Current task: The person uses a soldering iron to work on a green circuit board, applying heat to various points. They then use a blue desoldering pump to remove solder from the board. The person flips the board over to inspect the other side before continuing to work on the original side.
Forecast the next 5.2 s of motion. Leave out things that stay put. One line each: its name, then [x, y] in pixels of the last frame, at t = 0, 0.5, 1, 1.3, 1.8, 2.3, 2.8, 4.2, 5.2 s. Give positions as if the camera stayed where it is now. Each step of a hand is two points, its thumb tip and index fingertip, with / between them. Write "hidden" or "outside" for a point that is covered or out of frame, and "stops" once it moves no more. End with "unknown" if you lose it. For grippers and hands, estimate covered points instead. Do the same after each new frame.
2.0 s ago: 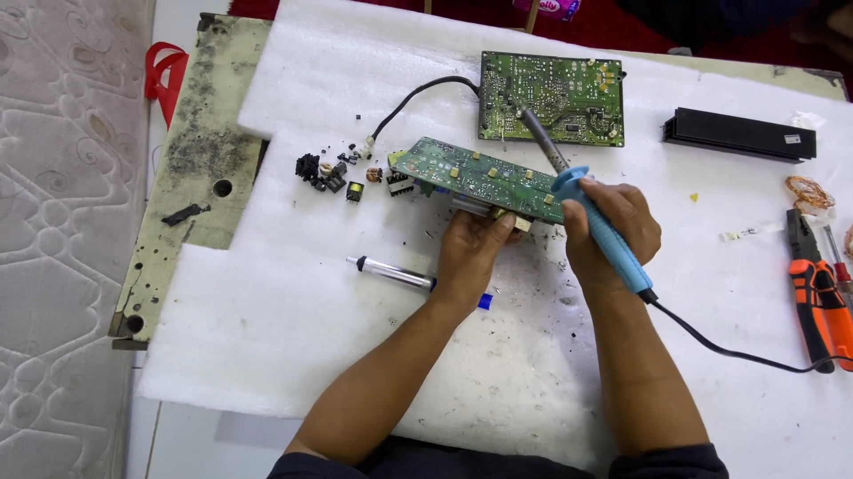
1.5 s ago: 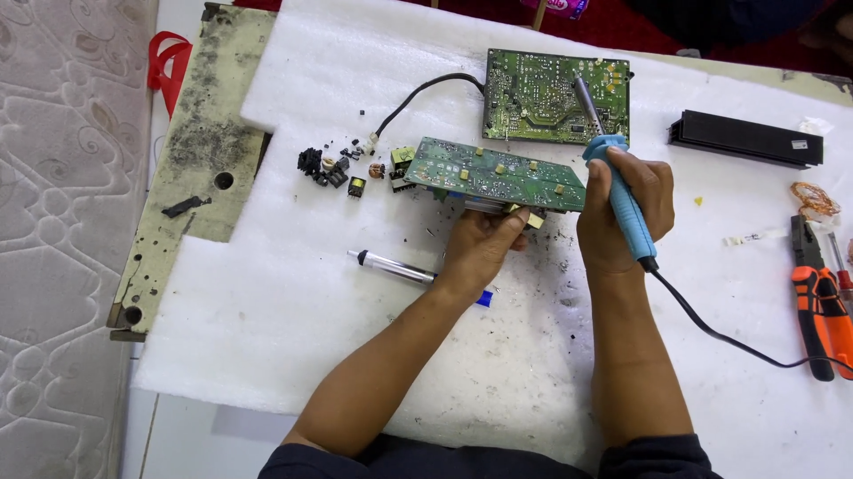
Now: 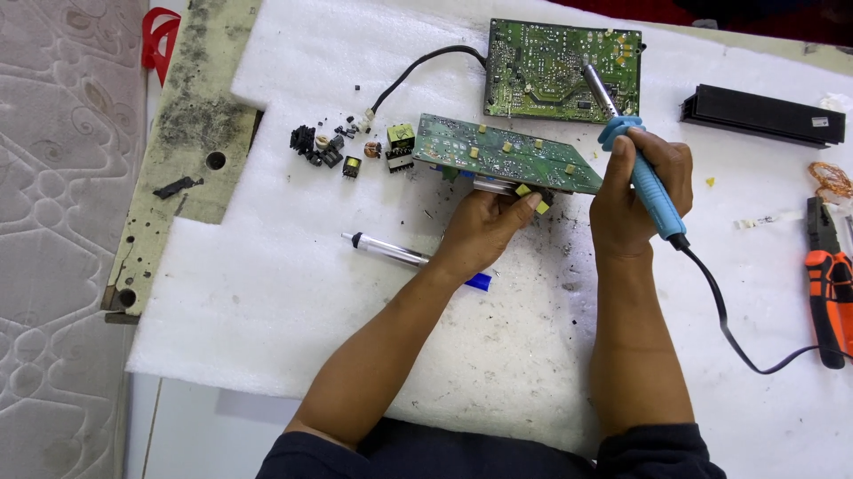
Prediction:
blue-handled soldering iron: [626, 140] [696, 144] [686, 142] [687, 145] [680, 146] [680, 152] [682, 152] [678, 152] [673, 152]
left hand: [537, 199]/[530, 198] [537, 210]/[535, 200] [537, 214]/[535, 203] [539, 213]/[537, 202] [536, 214]/[537, 202] [540, 222]/[534, 208] [537, 219]/[533, 210] stops
right hand: [625, 135]/[633, 133] [771, 105]/[702, 136] [750, 87]/[693, 133] [749, 93]/[695, 135] [739, 93]/[687, 136] [723, 104]/[683, 144] [732, 104]/[689, 142] [717, 99]/[679, 143] [705, 104]/[671, 141]

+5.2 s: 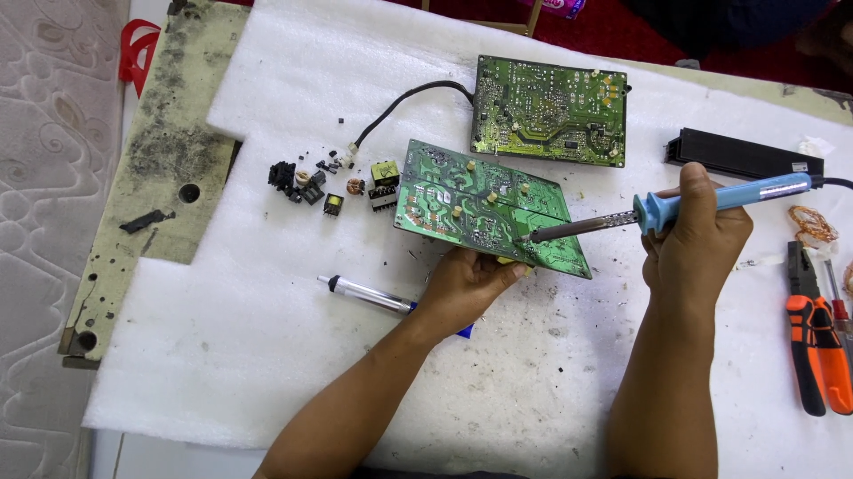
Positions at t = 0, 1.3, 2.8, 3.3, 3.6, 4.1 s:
left hand: [523, 268]/[519, 247] [512, 271]/[515, 252] [508, 266]/[496, 280] stops

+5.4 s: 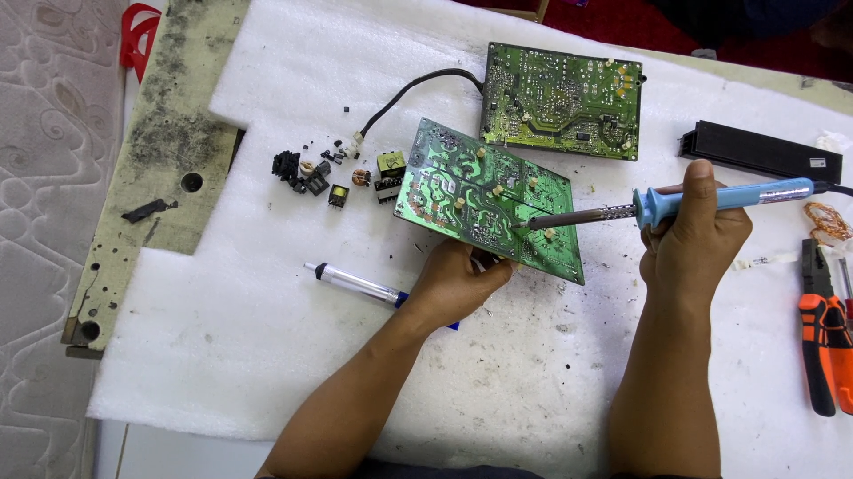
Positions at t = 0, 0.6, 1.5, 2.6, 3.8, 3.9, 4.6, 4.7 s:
blue-handled soldering iron: [662, 206] [661, 207] [661, 211] [709, 181] [687, 185] [684, 186] [680, 190] [695, 189]
small yellow and black transformer: hidden hidden hidden [518, 302] [354, 152] [360, 155] [361, 169] [361, 169]
left hand: [513, 262]/[499, 271] [513, 262]/[495, 274] [508, 260]/[474, 274] [519, 321]/[517, 298] [361, 152]/[342, 149] [364, 152]/[347, 147] [480, 294]/[440, 244] [449, 254]/[450, 265]
right hand: [703, 163]/[661, 195] [699, 164]/[660, 196] [682, 174]/[665, 199] [779, 166]/[715, 170] [731, 193]/[701, 177] [730, 191]/[697, 176] [727, 192]/[687, 178] [742, 194]/[705, 178]

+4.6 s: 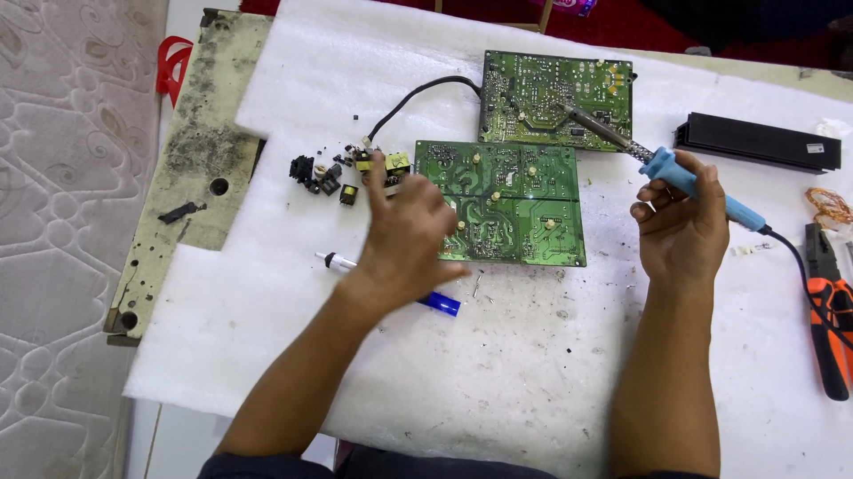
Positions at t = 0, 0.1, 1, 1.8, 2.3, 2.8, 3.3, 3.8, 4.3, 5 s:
blue-handled soldering iron: [669, 170] [684, 169] [773, 170] [769, 174] [776, 177] [770, 173] [738, 172] [716, 185] [746, 161] [658, 168]
green circuit board with brown component side: [498, 202] [499, 202] [536, 105] [531, 109] [585, 155] [609, 190] [581, 223] [559, 239] stops
left hand: [482, 275]/[445, 229] [453, 237]/[454, 248] [484, 40]/[490, 34] [468, 88]/[478, 61] [532, 112]/[544, 83] [552, 174]/[557, 114] [513, 210]/[481, 181] [490, 234]/[477, 215] [483, 213]/[469, 192] [481, 209]/[478, 186]
right hand: [712, 169]/[676, 159] [727, 171]/[693, 159] [823, 192]/[790, 162] [833, 195]/[775, 169] [838, 199]/[783, 174] [832, 196]/[779, 167] [801, 187]/[746, 168] [773, 175]/[724, 178] [822, 140]/[761, 151] [708, 143]/[666, 161]

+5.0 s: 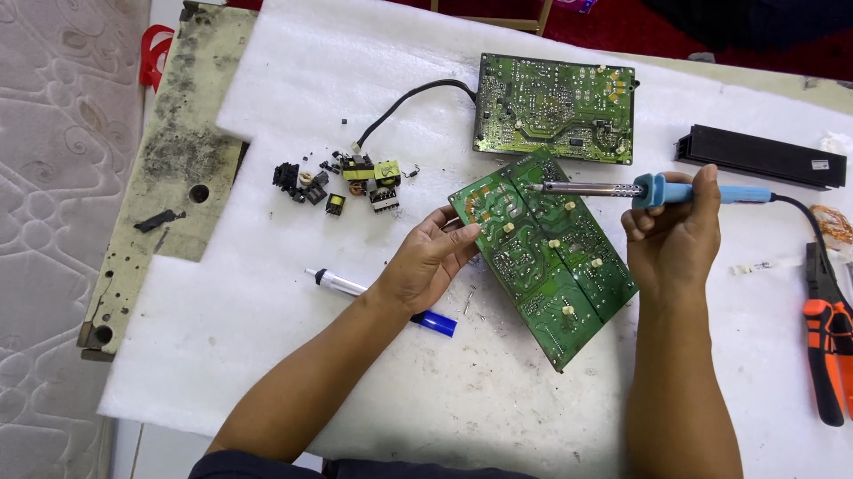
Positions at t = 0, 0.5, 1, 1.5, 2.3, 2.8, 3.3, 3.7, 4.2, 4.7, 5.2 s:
blue-handled soldering iron: [658, 192] [648, 199] [629, 204] [649, 184] [625, 183] [611, 189] [606, 188] [605, 187] [606, 188] [609, 196] [605, 202]
blue and silver desoldering pump: [364, 291] [364, 291] [364, 291] [360, 249] [365, 177] [305, 153] [365, 150] [357, 141] [364, 144] [368, 149] [365, 157]
left hand: [473, 231]/[470, 204] [456, 241]/[427, 213] [422, 288]/[412, 288] [418, 237]/[394, 218] [403, 165]/[431, 152] [373, 147]/[376, 115] [416, 147]/[417, 115] [420, 150]/[415, 117] [427, 155]/[423, 121] [440, 164]/[436, 127] [440, 166]/[436, 130]
right hand: [712, 168]/[668, 184] [694, 176]/[654, 189] [670, 182]/[632, 192] [700, 158]/[654, 173] [671, 147]/[628, 173] [646, 153]/[608, 180] [641, 151]/[604, 179] [638, 151]/[604, 178] [640, 152]/[605, 180] [625, 164]/[610, 187] [621, 172]/[611, 191]

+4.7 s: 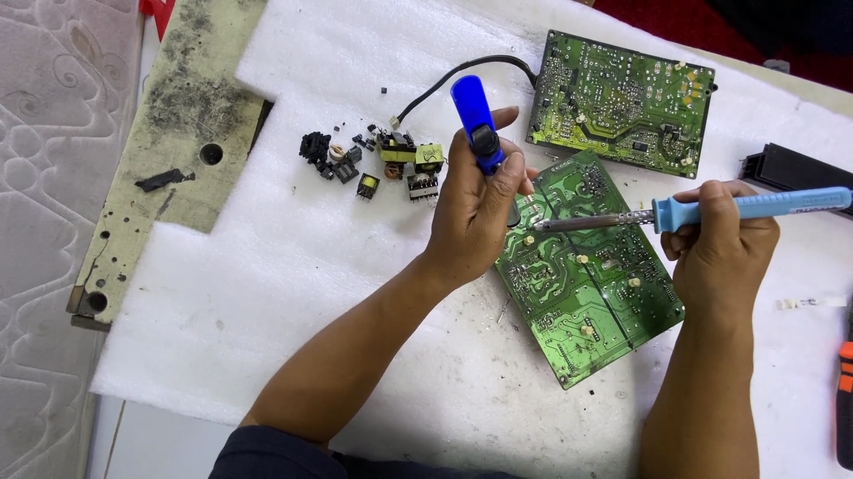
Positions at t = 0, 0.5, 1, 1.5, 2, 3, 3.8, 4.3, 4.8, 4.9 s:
blue-handled soldering iron: [681, 214] [677, 221] [673, 227] [670, 225] [670, 221] [671, 224] [669, 229] stops
right hand: [707, 182]/[683, 204] [702, 190]/[686, 210] [695, 194]/[677, 216] [692, 193]/[677, 215] [691, 189]/[684, 209] [691, 194]/[684, 214] [689, 202]/[679, 217] stops

